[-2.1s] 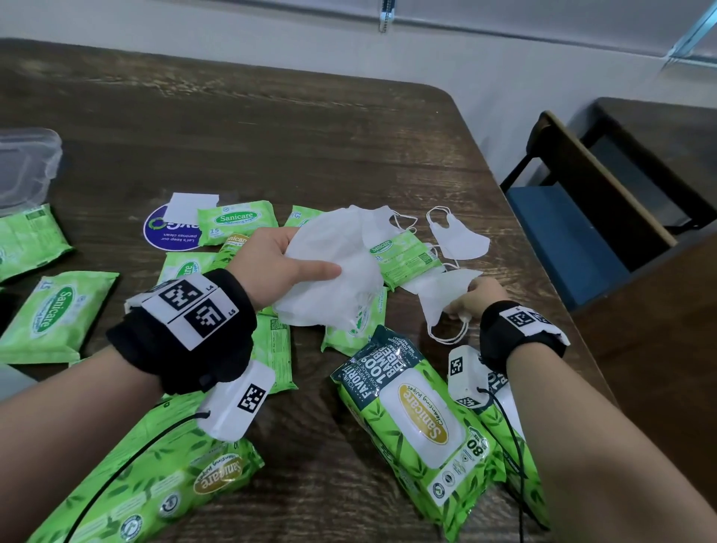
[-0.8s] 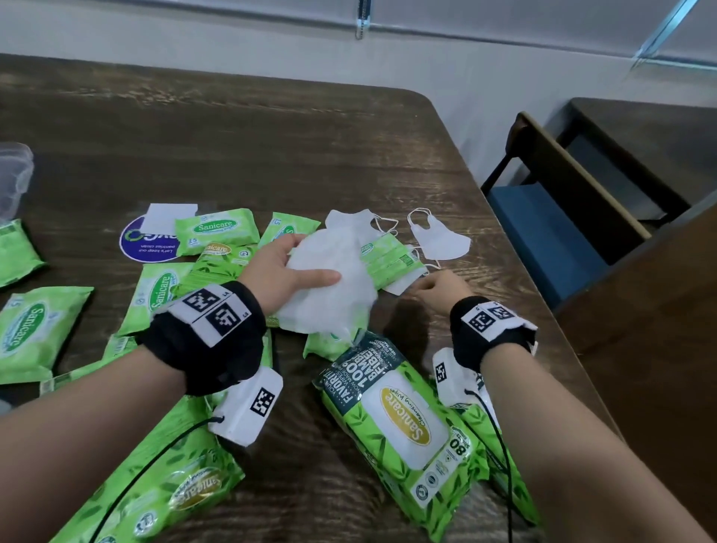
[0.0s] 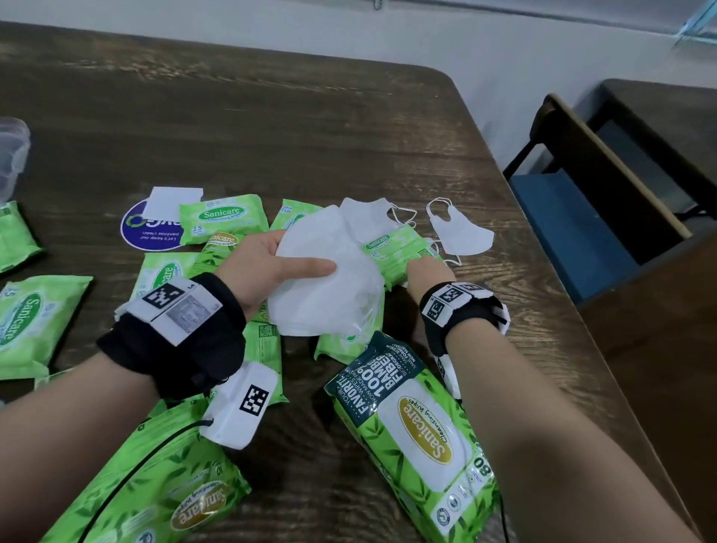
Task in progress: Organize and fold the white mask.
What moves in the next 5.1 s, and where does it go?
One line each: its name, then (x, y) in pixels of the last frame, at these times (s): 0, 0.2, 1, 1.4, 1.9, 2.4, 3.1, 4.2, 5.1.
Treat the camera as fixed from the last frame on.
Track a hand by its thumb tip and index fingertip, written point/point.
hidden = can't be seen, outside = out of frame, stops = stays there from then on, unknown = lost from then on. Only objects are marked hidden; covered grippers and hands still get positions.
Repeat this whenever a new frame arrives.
stack of white masks: (325, 277) (312, 275) (338, 386) outside (339, 371) (332, 399) (342, 377) (349, 417) (308, 314)
white face mask: hidden hidden (445, 284) (435, 373) (422, 382) hidden hidden hidden hidden
left hand: (333, 270)/(332, 250) (334, 275)/(326, 253) (336, 457)/(355, 337) outside/(411, 488) (362, 407)/(342, 374) (358, 436)/(352, 363) (385, 413)/(393, 324) outside/(356, 340) (317, 335)/(312, 270)
right hand: (419, 273)/(415, 272) (414, 280)/(414, 280) (452, 315)/(450, 313) (376, 338)/(334, 406) (389, 307)/(351, 314) (362, 325)/(333, 310) (407, 304)/(373, 288) (351, 417)/(338, 325) (409, 358)/(430, 372)

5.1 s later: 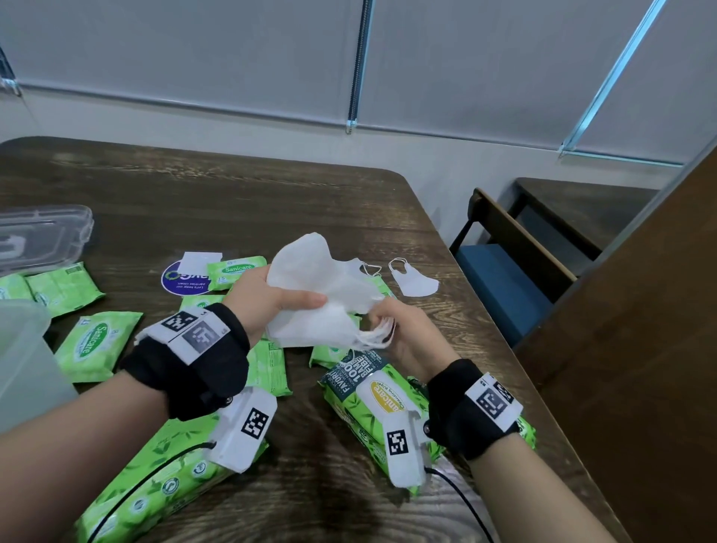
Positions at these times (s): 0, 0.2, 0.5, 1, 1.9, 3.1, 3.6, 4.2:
stack of white masks: (317, 294) (313, 295) (308, 286) (316, 286) (311, 283) (284, 277) (287, 289) (297, 294)
white face mask: hidden hidden hidden hidden hidden (327, 290) (326, 289) (370, 287)
left hand: (323, 302)/(318, 277) (319, 298)/(315, 276) (313, 287)/(309, 267) (328, 300)/(330, 275) (323, 292)/(324, 264) (287, 278)/(280, 265) (298, 292)/(287, 280) (306, 296)/(301, 283)
right hand: (368, 315)/(379, 322) (387, 303)/(399, 312) (370, 317)/(352, 298) (367, 305)/(362, 294) (356, 316)/(355, 287) (343, 302)/(341, 299) (342, 310)/(343, 311) (385, 279)/(378, 280)

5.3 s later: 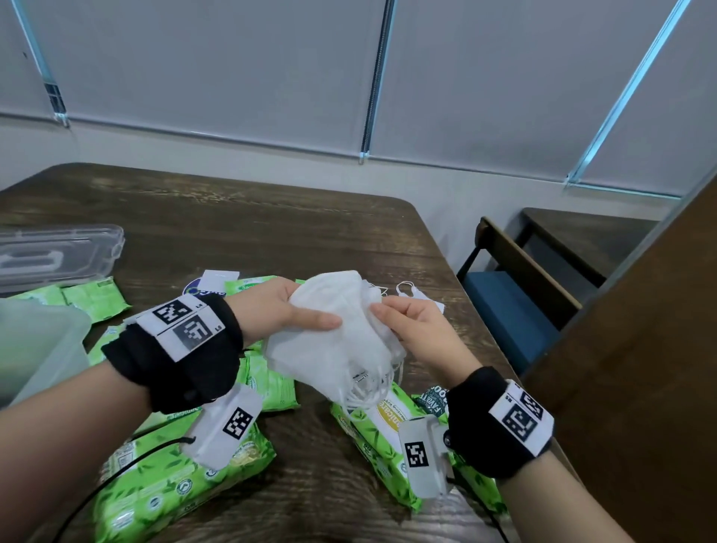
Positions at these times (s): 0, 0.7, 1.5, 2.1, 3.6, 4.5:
stack of white masks: (330, 335) (338, 354) (290, 304) (285, 309) (320, 331) (296, 336)
white face mask: (352, 287) (352, 287) (352, 287) (347, 291) (348, 292) (371, 306)
left hand: (345, 335)/(339, 329) (350, 339)/(335, 309) (300, 299)/(284, 292) (298, 308)/(288, 302) (335, 322)/(330, 315) (313, 339)/(316, 318)
right hand: (373, 305)/(366, 324) (345, 336)/(340, 309) (331, 318)/(332, 315) (343, 305)/(347, 303) (352, 287)/(334, 308) (384, 296)/(378, 314)

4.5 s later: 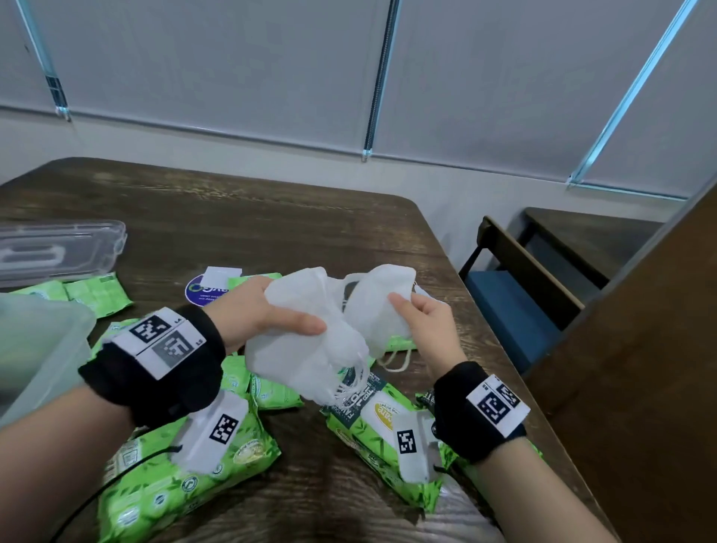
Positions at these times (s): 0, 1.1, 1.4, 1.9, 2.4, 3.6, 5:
stack of white masks: (305, 334) (316, 353) (319, 318) (340, 334) (341, 341) (354, 361) (346, 298)
white face mask: (379, 305) (372, 340) (386, 315) (381, 307) (373, 314) hidden hidden
left hand: (323, 337)/(325, 316) (341, 354)/(329, 332) (349, 328)/(345, 304) (368, 328)/(358, 286) (363, 335)/(340, 314) (373, 311)/(353, 289) (348, 298)/(340, 277)
right hand: (392, 294)/(385, 313) (360, 319)/(352, 328) (389, 304)/(382, 298) (373, 306)/(366, 296) (373, 303)/(362, 310) (364, 307)/(353, 319) (404, 333)/(410, 326)

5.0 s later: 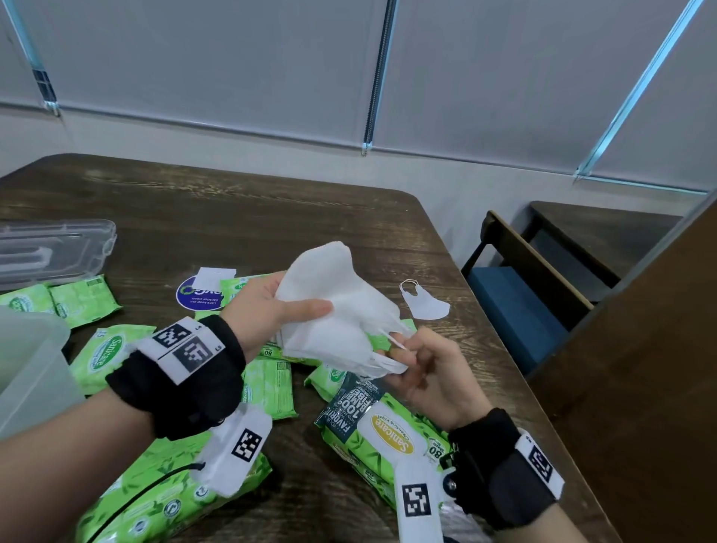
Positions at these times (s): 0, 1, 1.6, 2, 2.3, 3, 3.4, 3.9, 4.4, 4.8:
stack of white masks: (337, 310) (365, 359) (342, 353) (343, 306) (332, 298) (344, 306) (341, 306) (336, 403) (271, 448) (253, 456)
white face mask: (426, 303) (426, 303) (426, 303) (426, 303) (426, 303) (421, 306) (428, 308) (388, 393) (343, 382) (284, 427)
left hand: (338, 312)/(332, 286) (333, 369)/(331, 344) (358, 339)/(345, 329) (334, 289)/(329, 282) (342, 282)/(329, 282) (355, 308)/(347, 299) (354, 310)/(346, 301) (353, 393)/(347, 378) (291, 452)/(295, 389) (273, 443)/(270, 413)
right hand: (401, 349)/(408, 340) (353, 331)/(348, 326) (342, 350)/(351, 318) (382, 331)/(384, 334) (413, 317)/(413, 319) (428, 317)/(422, 314) (425, 291)/(431, 301) (350, 362)/(348, 354) (341, 376)/(347, 380) (287, 388)/(268, 387)

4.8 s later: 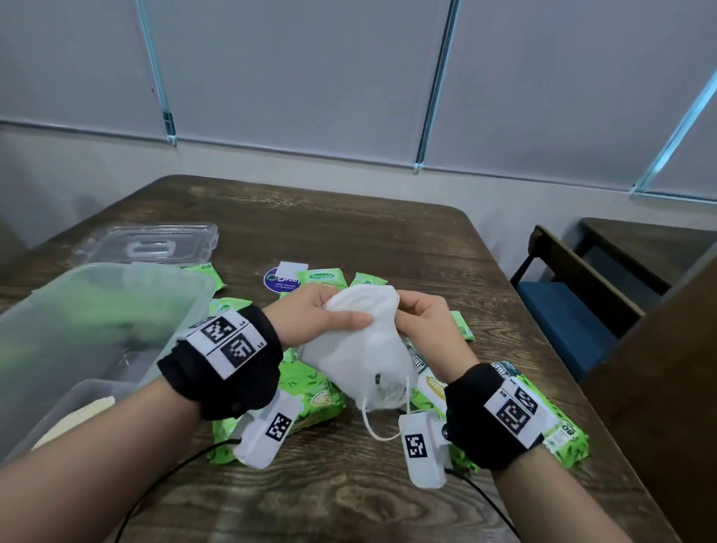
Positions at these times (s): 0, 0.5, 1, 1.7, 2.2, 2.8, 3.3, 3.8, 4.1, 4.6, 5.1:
stack of white masks: (358, 345) (317, 311) (291, 316) (175, 278) (74, 297) (54, 272) (68, 266) (68, 267) (69, 266) (71, 268) (75, 269)
stack of cream masks with black loops: (76, 420) (76, 420) (76, 420) (76, 420) (76, 420) (76, 420) (92, 459) (101, 457) (100, 453) (87, 451) (83, 449)
left hand: (379, 324)/(369, 321) (320, 295)/(315, 259) (272, 341)/(277, 282) (170, 296)/(170, 275) (41, 304)/(88, 287) (58, 268)/(50, 259) (65, 262)/(60, 247) (67, 264)/(62, 248) (70, 264)/(64, 250) (72, 265)/(66, 251) (76, 266)/(72, 249)
right hand: (378, 309)/(366, 308) (320, 310)/(323, 298) (279, 294)/(278, 292) (218, 316)/(214, 320) (151, 327)/(148, 324) (51, 394)/(63, 378) (104, 413)/(106, 406) (104, 431)/(99, 410) (115, 408)/(106, 405) (97, 409)/(90, 395) (104, 405)/(87, 400)

